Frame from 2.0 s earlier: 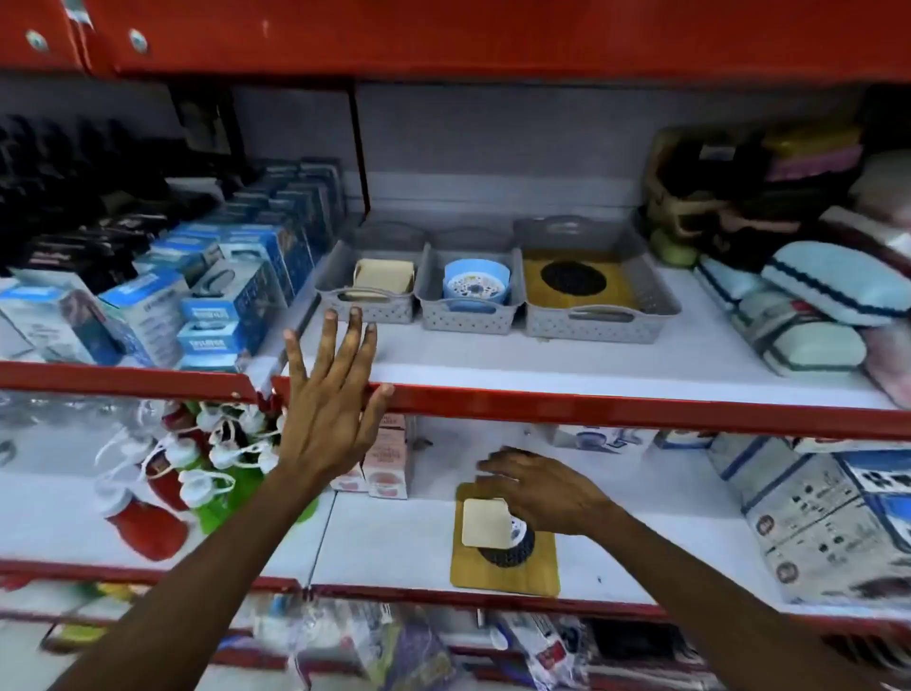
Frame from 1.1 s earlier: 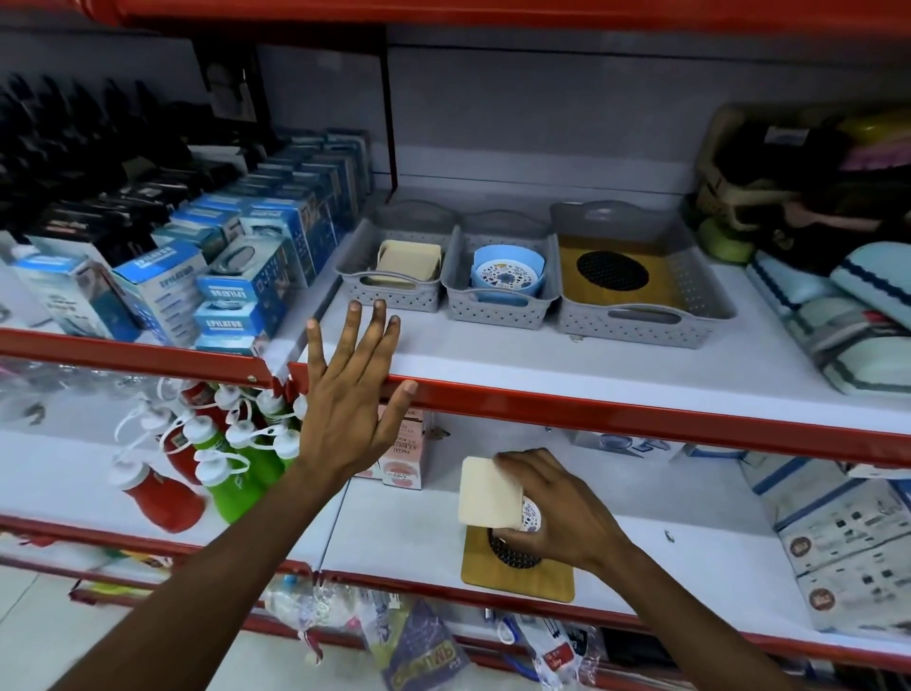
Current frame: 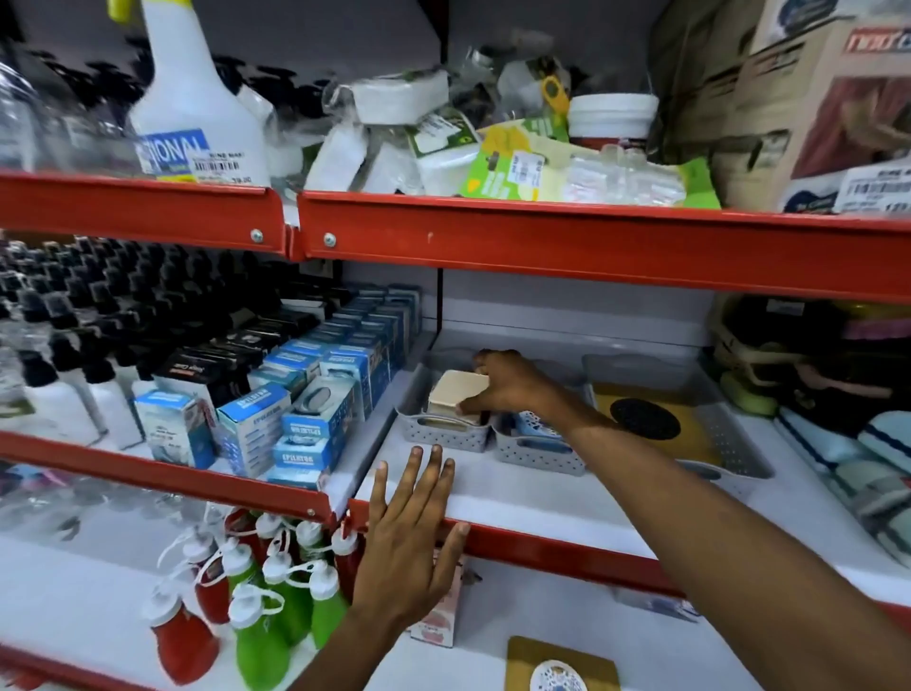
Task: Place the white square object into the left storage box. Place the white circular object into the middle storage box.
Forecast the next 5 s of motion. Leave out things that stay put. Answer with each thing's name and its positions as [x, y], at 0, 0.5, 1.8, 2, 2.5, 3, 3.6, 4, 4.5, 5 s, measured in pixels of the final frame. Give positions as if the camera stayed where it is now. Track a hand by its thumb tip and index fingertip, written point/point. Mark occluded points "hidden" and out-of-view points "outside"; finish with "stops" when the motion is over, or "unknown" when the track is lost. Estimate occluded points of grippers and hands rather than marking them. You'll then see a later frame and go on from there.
white round patterned strainer: [558, 680] [558, 680] [558, 680] outside [556, 682] [563, 591] [561, 411] [542, 413] stops
yellow square trivet with black mesh center: [562, 672] [562, 672] [562, 672] [562, 672] [562, 672] [562, 672] [562, 672] [562, 672] [562, 672] outside
left hand: [463, 522]/[449, 462] [464, 520]/[452, 463] [461, 518]/[446, 470] [461, 512]/[446, 466] [461, 513]/[446, 466] [462, 513]/[447, 466] [463, 517]/[450, 468] [464, 517]/[451, 470] [471, 525]/[452, 463] outside/[531, 657]
right hand: [457, 412]/[473, 374] [458, 421]/[466, 393] outside/[537, 640] outside/[559, 648] outside/[557, 641] [560, 643]/[588, 545] [540, 435]/[582, 397] [537, 418]/[564, 399] [576, 488]/[598, 415] outside/[607, 665]

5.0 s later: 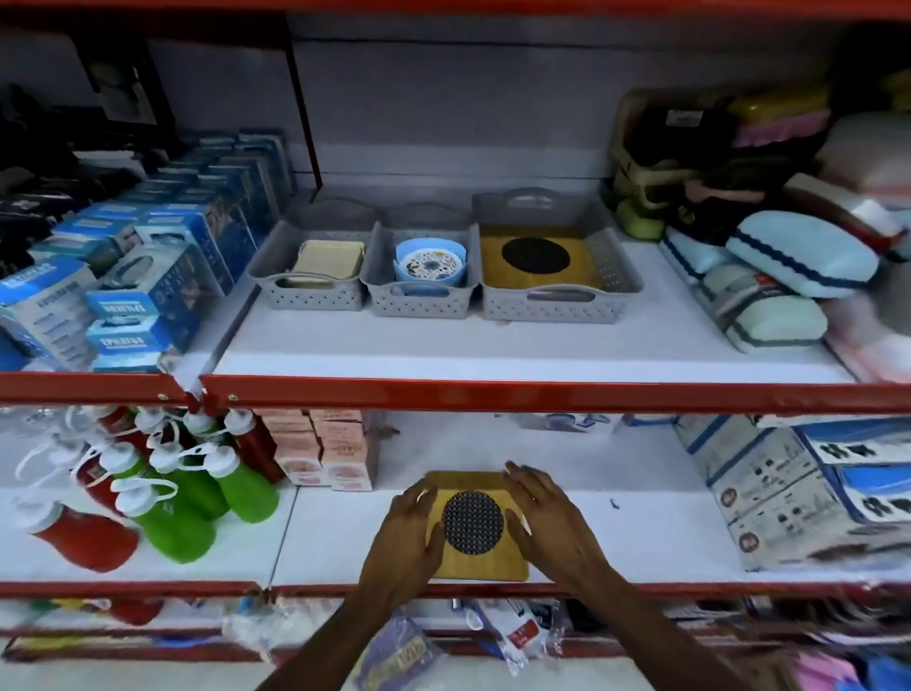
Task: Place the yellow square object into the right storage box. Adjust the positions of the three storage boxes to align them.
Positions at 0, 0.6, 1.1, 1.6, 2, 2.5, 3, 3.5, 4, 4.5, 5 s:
yellow square trivet with black mesh center: [474, 523] [476, 519] [481, 480] [496, 364] [536, 249] [550, 247] [547, 249] [543, 252] stops
left hand: [442, 521]/[435, 485] [433, 519]/[423, 507] [408, 491]/[409, 467] [407, 367]/[410, 335] [463, 245]/[468, 241] [536, 248]/[537, 246] [527, 269]/[530, 268] [525, 262]/[523, 267] [397, 267]/[416, 271] [375, 254]/[398, 252] [291, 259]/[315, 264]
right hand: [505, 502]/[502, 478] [529, 520]/[527, 507] [552, 478]/[557, 462] [592, 364]/[595, 339] [598, 303]/[571, 260] [578, 234]/[574, 254] [581, 264]/[576, 274] [578, 269]/[567, 270] [459, 261]/[463, 278] [443, 253]/[456, 274] [354, 254]/[372, 280]

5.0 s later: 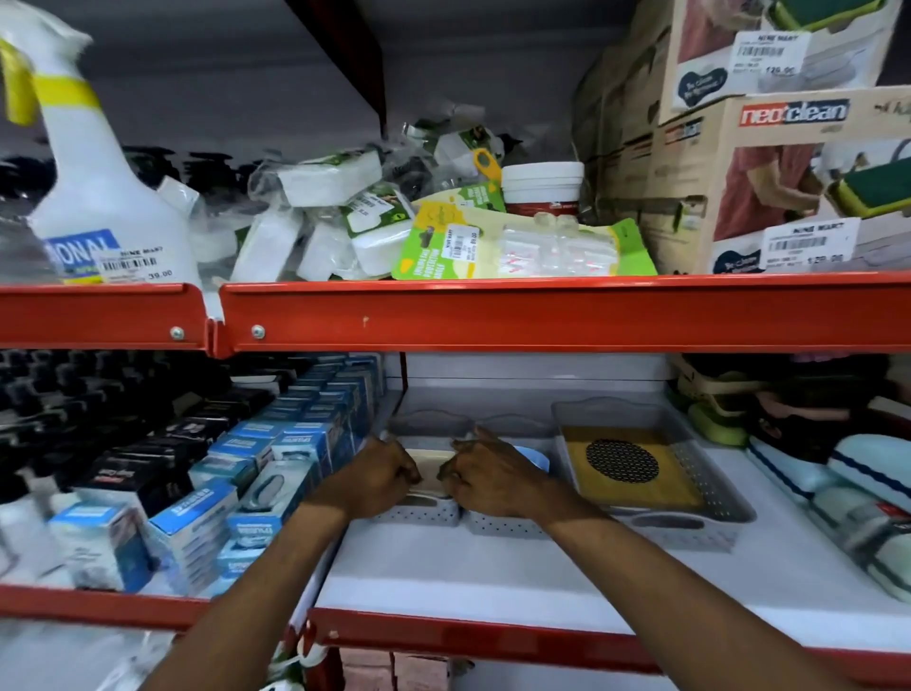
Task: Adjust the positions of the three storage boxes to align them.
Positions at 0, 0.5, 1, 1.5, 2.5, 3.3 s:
cream square coaster: [428, 470] [423, 469] [413, 505] [410, 544] [417, 549] [417, 549]
white round patterned strainer: [512, 484] [507, 493] [502, 504] [505, 539] [530, 553] [530, 553]
yellow square trivet with black mesh center: [622, 462] [622, 462] [622, 462] [622, 462] [622, 463] [644, 511]
small gray basket with cream coasters: [419, 472] [417, 472] [410, 503] [406, 538] [405, 539] [412, 542]
small gray basket with round strainers: [512, 480] [507, 479] [516, 509] [522, 546] [532, 552] [532, 552]
large gray basket: [643, 473] [643, 473] [643, 473] [643, 473] [646, 478] [681, 539]
left hand: [398, 476]/[417, 478] [420, 501]/[432, 496] [415, 541]/[436, 529] [407, 587]/[425, 587] [445, 607]/[451, 592] [447, 607]/[457, 595]
right hand: [455, 472]/[468, 494] [482, 496]/[487, 491] [512, 544]/[492, 539] [513, 598]/[497, 594] [636, 544]/[601, 514] [660, 619]/[626, 602]

